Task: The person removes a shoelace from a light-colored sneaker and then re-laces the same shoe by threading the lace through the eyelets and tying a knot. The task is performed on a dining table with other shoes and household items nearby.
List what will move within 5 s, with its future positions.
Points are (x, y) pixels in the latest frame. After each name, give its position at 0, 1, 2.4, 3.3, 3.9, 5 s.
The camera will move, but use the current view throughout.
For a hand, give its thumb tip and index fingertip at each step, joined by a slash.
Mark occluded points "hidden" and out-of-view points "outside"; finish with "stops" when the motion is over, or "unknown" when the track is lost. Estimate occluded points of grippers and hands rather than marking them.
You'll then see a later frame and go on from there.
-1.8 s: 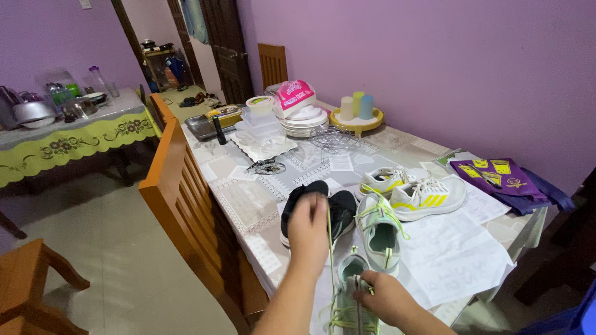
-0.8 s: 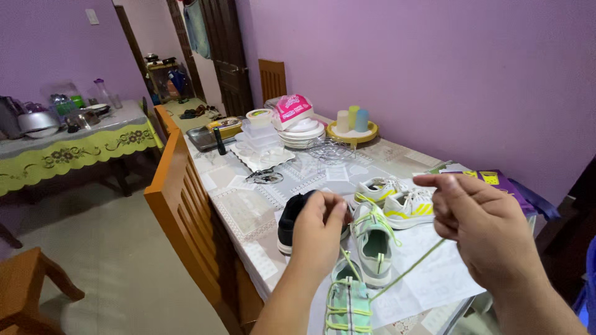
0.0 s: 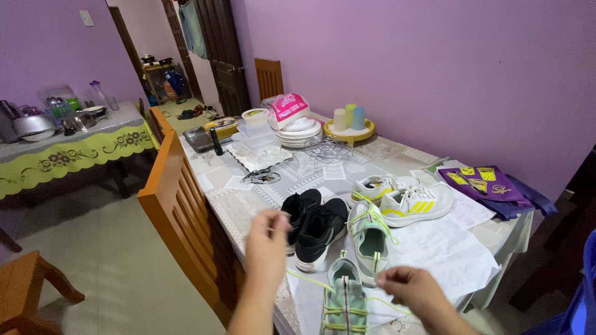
left hand: (285, 220)/(287, 219) (342, 274)/(339, 273) (346, 284)/(344, 279) stops
right hand: (382, 283)/(380, 285) (370, 312)/(371, 313) (369, 310)/(370, 311) (370, 303)/(369, 306) (372, 307)/(371, 310) (368, 300)/(368, 296)

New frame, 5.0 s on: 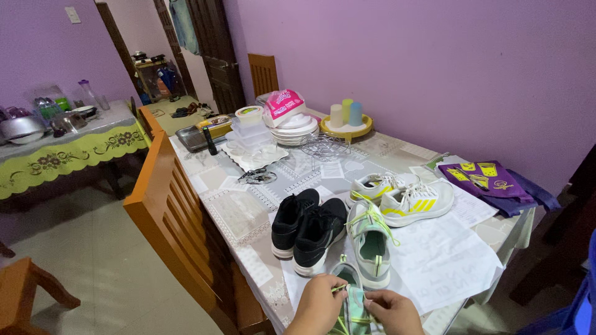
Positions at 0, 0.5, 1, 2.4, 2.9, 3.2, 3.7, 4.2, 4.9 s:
neon yellow-green shoelace: (356, 319) (365, 294) (345, 325) (348, 324) (352, 325) (351, 325) (347, 324) (349, 326) (343, 320)
mint green sneaker: (354, 305) (353, 303) (351, 311) (351, 317) (354, 320) (353, 322) (350, 322) (353, 324) (346, 304)
left hand: (345, 294)/(345, 285) (345, 293)/(343, 287) (321, 288)/(328, 280) (328, 314)/(323, 315) (334, 319)/(331, 321) (327, 317)/(327, 318) (326, 316)/(326, 317) (332, 308)/(327, 310) (334, 299)/(331, 296)
right hand: (367, 304)/(368, 300) (394, 162)/(389, 163) (345, 274)/(346, 273) (353, 296)/(355, 296) (355, 297)/(357, 296) (355, 298)/(357, 297) (354, 297)/(356, 296) (355, 298)/(357, 297) (355, 303)/(357, 298)

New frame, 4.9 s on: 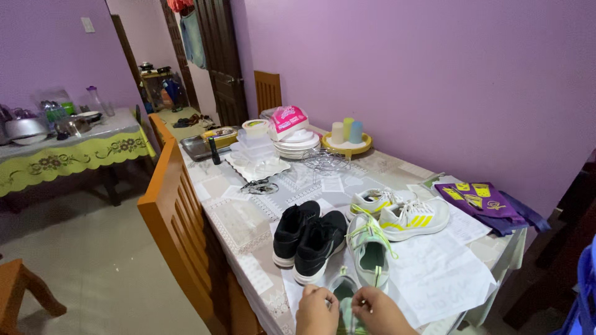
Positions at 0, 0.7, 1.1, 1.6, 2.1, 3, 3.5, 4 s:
neon yellow-green shoelace: (343, 326) (331, 256) (365, 207) (376, 225) (379, 272) (375, 252) (366, 255) (345, 248)
left hand: (335, 305)/(332, 302) (336, 271)/(334, 270) (364, 184)/(361, 183) (373, 216)/(370, 215) (369, 225)/(367, 221) (372, 235)/(374, 232) (365, 243)/(364, 239) (346, 243)/(345, 240)
right hand: (355, 310)/(356, 305) (356, 312)/(356, 306) (361, 309)/(362, 304) (352, 304)/(353, 306) (370, 263)/(371, 262) (375, 245)/(367, 234) (337, 281)/(332, 273) unknown

